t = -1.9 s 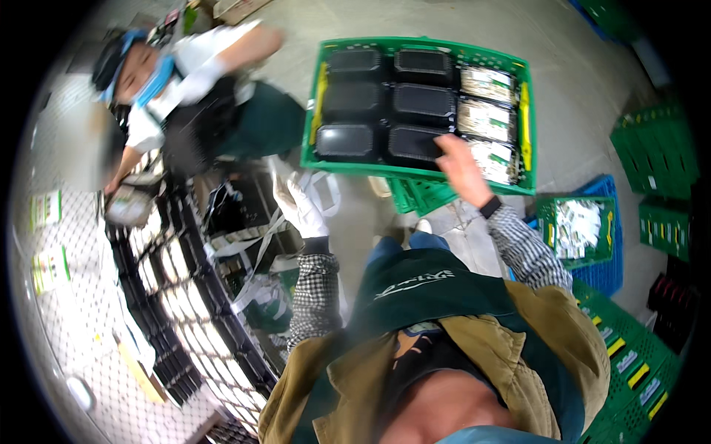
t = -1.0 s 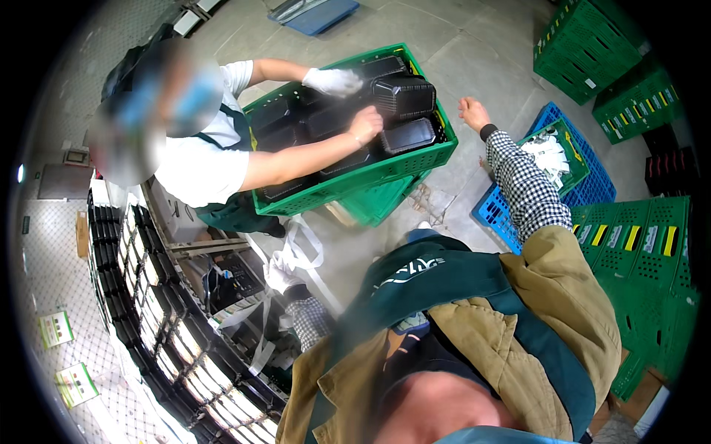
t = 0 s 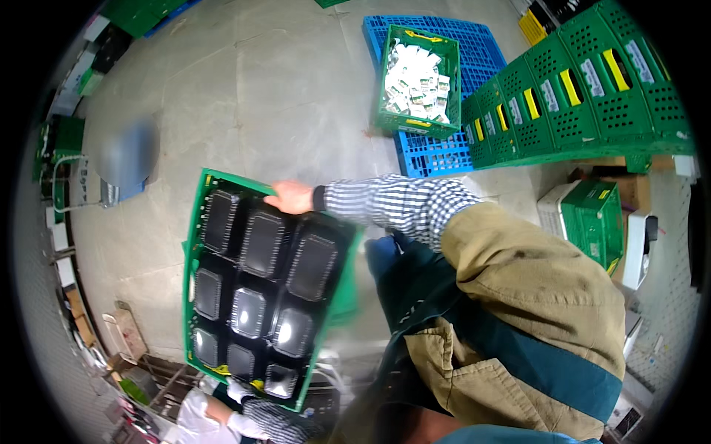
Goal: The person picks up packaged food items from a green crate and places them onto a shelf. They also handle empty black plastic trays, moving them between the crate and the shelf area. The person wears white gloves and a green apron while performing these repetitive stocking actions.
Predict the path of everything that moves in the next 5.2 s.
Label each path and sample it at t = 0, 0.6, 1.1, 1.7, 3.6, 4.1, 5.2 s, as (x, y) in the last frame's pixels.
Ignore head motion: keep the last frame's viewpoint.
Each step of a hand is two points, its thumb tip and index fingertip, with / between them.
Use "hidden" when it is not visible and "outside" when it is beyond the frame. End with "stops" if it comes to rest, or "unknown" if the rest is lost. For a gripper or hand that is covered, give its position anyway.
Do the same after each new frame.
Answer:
green crate of black food trays: (264, 286) (407, 201) (484, 211) (452, 188) (442, 117) stops
left hand: (228, 375)/(239, 379) (273, 209)/(279, 224) (430, 149)/(423, 153) (435, 126)/(427, 125) (423, 167)/(408, 158) (442, 306)/(435, 309) (475, 379)/(478, 374)
right hand: (268, 200)/(277, 195) (525, 181)/(521, 191) (544, 255)/(541, 263) (487, 249)/(482, 251) (463, 188)/(465, 194) (493, 223)/(490, 219) (416, 436)/(415, 426)

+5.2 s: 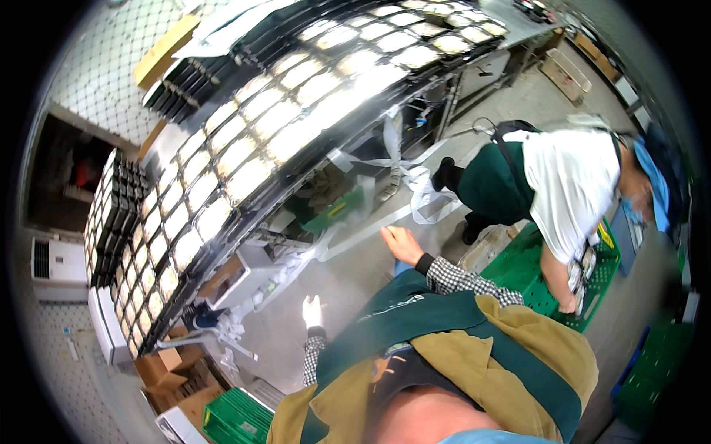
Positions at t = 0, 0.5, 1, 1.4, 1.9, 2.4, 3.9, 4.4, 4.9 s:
white strip of labels: hidden hidden (175, 354) (175, 354) (173, 348) (145, 373) (125, 367) (123, 360) (117, 357)
small white sticker label: hidden hidden hidden hidden hidden hidden hidden (119, 331) (117, 312)
left hand: (317, 296)/(308, 296) (295, 254)/(293, 251) (324, 353)/(332, 347) (314, 406)/(320, 410) (230, 406)/(234, 406) (146, 379)/(142, 378) (126, 361)/(126, 360) (120, 351)/(124, 353) (117, 351)/(118, 347)
right hand: (383, 228)/(391, 239) (357, 169)/(354, 170) (296, 251)/(302, 250) (219, 328)/(221, 325) (165, 341)/(172, 338) (146, 370)/(149, 370) (121, 341)/(124, 341) (120, 332)/(124, 331) (117, 310)/(118, 305)

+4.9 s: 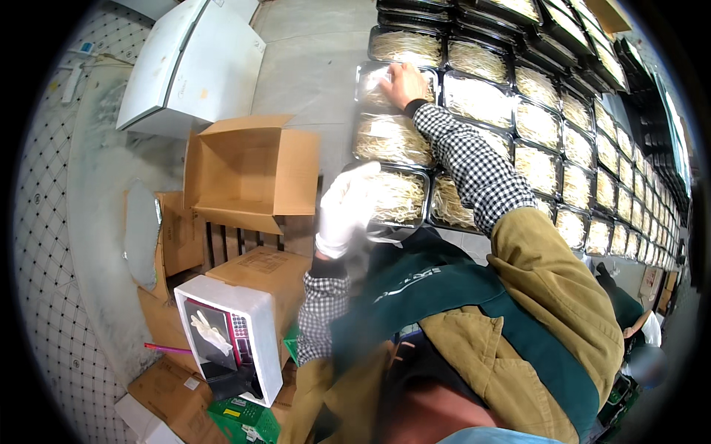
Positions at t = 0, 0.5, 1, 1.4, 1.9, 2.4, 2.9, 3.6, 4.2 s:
white strip of labels: (364, 205) (385, 164) (391, 181) (439, 152) (443, 134) (460, 124) (466, 200) (478, 235) (478, 199)
small white sticker label: hidden (385, 133) (393, 40) stops
small white sticker label: hidden hidden hidden (438, 123) (462, 47) (473, 52) stops
left hand: (366, 183)/(373, 173) (380, 143)/(384, 151) (381, 165)/(387, 160) (435, 130)/(431, 129) (424, 122)/(423, 114) (396, 113)/(419, 97) (393, 184)/(368, 147) (480, 209)/(480, 203) (471, 179)/(469, 185)
right hand: (379, 77)/(391, 73) (392, 134)/(389, 138) (398, 34)/(408, 31) (441, 127)/(437, 129) (471, 48)/(468, 52) (482, 53)/(491, 46) (462, 182)/(458, 162) (483, 104)/(482, 102) (472, 170)/(464, 173)

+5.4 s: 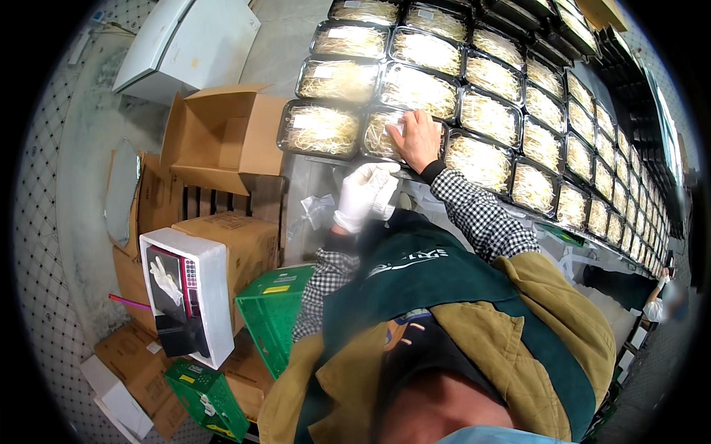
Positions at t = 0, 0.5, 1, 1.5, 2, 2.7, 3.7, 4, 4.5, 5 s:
white strip of labels: (384, 195) (430, 215) (458, 189) (466, 182) (488, 159) (484, 136) (528, 148) (533, 148) (526, 150) (530, 167)
left hand: (386, 171)/(393, 168) (441, 199)/(442, 202) (460, 168)/(459, 174) (470, 164)/(473, 161) (492, 140)/(491, 150) (485, 113)/(484, 117) (536, 131)/(534, 129) (540, 137)/(536, 134) (533, 132)/(530, 132) (535, 147)/(534, 149)
right hand: (393, 127)/(405, 121) (465, 172)/(462, 175) (472, 166)/(470, 159) (477, 106)/(485, 103) (501, 100)/(495, 104) (497, 113)/(490, 117) (539, 75)/(535, 77) (532, 66)/(540, 66) (537, 126)/(532, 127) (546, 101)/(549, 97)

